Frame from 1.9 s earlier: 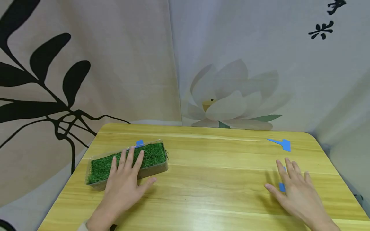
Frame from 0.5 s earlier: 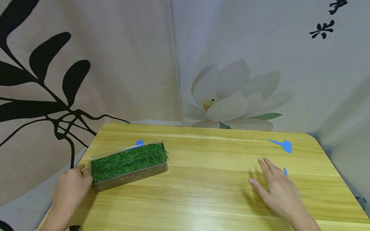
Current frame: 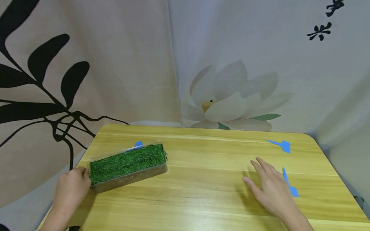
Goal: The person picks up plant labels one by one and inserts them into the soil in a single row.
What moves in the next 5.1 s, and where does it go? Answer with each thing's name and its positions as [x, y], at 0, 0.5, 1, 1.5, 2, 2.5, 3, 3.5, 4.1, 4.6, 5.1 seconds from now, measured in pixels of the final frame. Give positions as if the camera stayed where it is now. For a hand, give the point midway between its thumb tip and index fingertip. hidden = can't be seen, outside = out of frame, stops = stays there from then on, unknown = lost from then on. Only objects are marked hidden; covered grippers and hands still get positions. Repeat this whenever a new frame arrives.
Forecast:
clear rectangular planter with green grass: [128, 167] [128, 166] [135, 168] [144, 168] [151, 168] [154, 168] [159, 168] [165, 168] [173, 168] [181, 169] [190, 170]
left hand: [85, 176] [84, 177] [93, 177] [103, 174] [109, 174] [113, 173] [118, 173] [127, 170] [134, 169] [139, 171] [149, 170]
right hand: [245, 169] [229, 164] [222, 165] [210, 166] [192, 156] [185, 155] [191, 156] [198, 158] [205, 160] [214, 162] [223, 164]

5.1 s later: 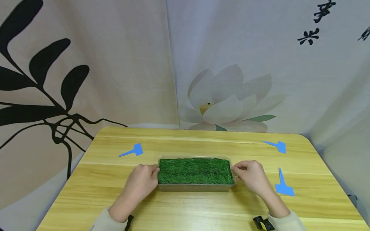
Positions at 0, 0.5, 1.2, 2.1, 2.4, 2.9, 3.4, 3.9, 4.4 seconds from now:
clear rectangular planter with green grass: [196, 174] [202, 175] [208, 179] stops
left hand: [156, 174] [163, 174] [167, 178] [166, 179] [168, 176] [166, 179] stops
right hand: [229, 169] [236, 172] [242, 176] stops

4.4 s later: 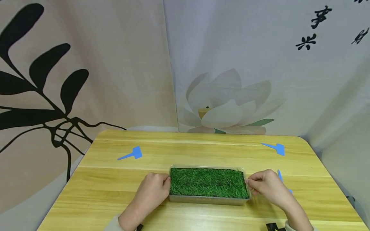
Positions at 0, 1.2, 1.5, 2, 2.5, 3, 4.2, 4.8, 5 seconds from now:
left hand: [165, 184] [152, 152] [148, 148] [140, 149] [138, 153] [137, 154] [136, 158] [131, 155] [131, 152]

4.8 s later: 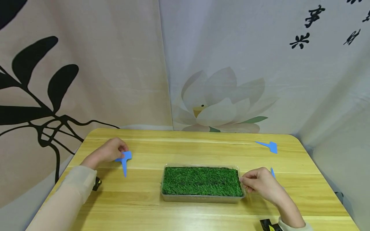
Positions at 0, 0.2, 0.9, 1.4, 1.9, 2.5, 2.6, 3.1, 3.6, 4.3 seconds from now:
blue T-shaped plant label: [124, 160] [126, 156] [132, 144] [138, 143] [144, 145] [152, 150] [155, 151] [165, 158] [172, 168] [174, 174]
left hand: [124, 154] [125, 151] [128, 142] [130, 141] [135, 145] [143, 150] [145, 152] [155, 159] [164, 168] [168, 173]

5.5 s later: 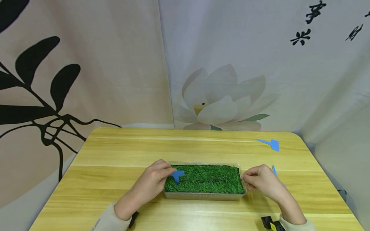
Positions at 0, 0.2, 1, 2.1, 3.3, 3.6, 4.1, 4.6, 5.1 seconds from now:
blue T-shaped plant label: [275, 172] [275, 172] [275, 172] [275, 172] [275, 172] [275, 172] [275, 172] [275, 172] [277, 182]
left hand: [171, 172] [172, 173] [174, 173] [167, 164] [162, 178] stops
right hand: [239, 179] [239, 180] [239, 179] [238, 179] [239, 179] [239, 179] [262, 158] [271, 154] [272, 178]

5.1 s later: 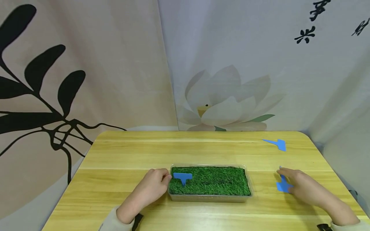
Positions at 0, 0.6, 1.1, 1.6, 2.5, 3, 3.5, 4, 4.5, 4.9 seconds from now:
blue T-shaped plant label: [284, 185] [283, 181] [284, 181] [285, 182] [285, 184] [286, 183] [286, 182] [291, 179] [290, 165] [289, 153]
right hand: [279, 179] [278, 184] [279, 178] [280, 180] [280, 176] [280, 181] [282, 179] [291, 174] [294, 163] [296, 153]

